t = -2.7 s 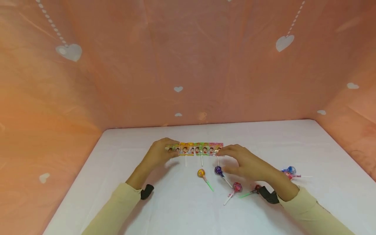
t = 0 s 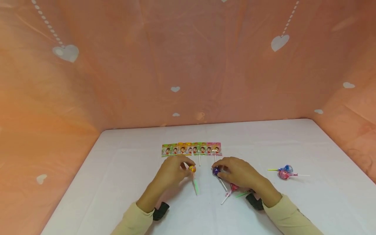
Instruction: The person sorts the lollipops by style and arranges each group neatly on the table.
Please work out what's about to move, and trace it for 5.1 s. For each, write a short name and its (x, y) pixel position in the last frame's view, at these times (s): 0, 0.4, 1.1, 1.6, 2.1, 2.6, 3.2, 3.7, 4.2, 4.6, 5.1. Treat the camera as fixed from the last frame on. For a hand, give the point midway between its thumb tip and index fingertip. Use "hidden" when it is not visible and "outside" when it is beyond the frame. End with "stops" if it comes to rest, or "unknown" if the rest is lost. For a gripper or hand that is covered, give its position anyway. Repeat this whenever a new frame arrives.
orange round lollipop with green stick: (193, 170) (174, 166) (157, 170) (158, 173) stops
left hand: (190, 170) (172, 166) (155, 170) (156, 173) stops

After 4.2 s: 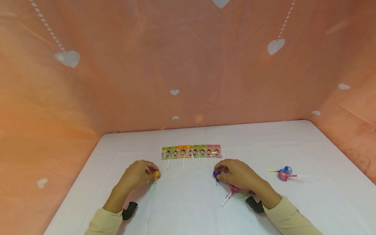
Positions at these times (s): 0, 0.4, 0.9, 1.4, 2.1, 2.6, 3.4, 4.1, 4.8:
purple round lollipop with white stick: (217, 174) (217, 174) (211, 171) (192, 168) (169, 167) (169, 170) (169, 174) stops
right hand: (214, 175) (214, 175) (208, 172) (189, 168) (165, 169) (166, 171) (165, 175) (165, 176) (171, 169)

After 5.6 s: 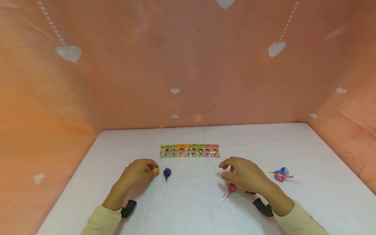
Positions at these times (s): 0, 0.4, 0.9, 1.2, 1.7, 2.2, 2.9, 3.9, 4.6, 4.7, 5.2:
pink round lollipop with white stick: (231, 188) (231, 188) (232, 188) (231, 187) (231, 186) (231, 181) (231, 176) (222, 172) (204, 167) (201, 166) (188, 164)
right hand: (218, 172) (226, 183) (230, 187) (229, 188) (227, 188) (227, 182) (227, 175) (219, 171) (201, 166) (198, 165) (184, 162)

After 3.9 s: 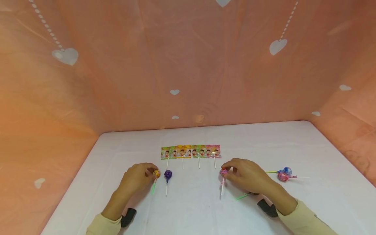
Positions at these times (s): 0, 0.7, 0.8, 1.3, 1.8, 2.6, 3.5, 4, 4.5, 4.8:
pink round lollipop with white stick: (224, 174) (206, 168) (203, 168) (190, 165) (183, 172) (181, 172) stops
right hand: (221, 173) (203, 168) (199, 167) (185, 163) (179, 172) (177, 172) (176, 173) (176, 172) (181, 169) (192, 170)

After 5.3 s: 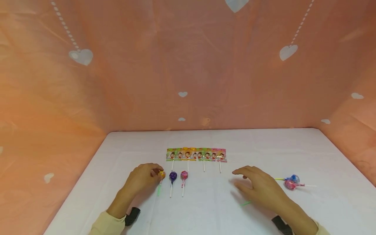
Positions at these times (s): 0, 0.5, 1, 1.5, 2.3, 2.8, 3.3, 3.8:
dark red round lollipop with green stick: (262, 197) (262, 197) (261, 196) (260, 194) (259, 187) (259, 187) (258, 187) (262, 178)
right hand: (231, 178) (251, 183) (255, 197) (255, 195) (255, 189) (255, 191) (255, 190) (258, 180)

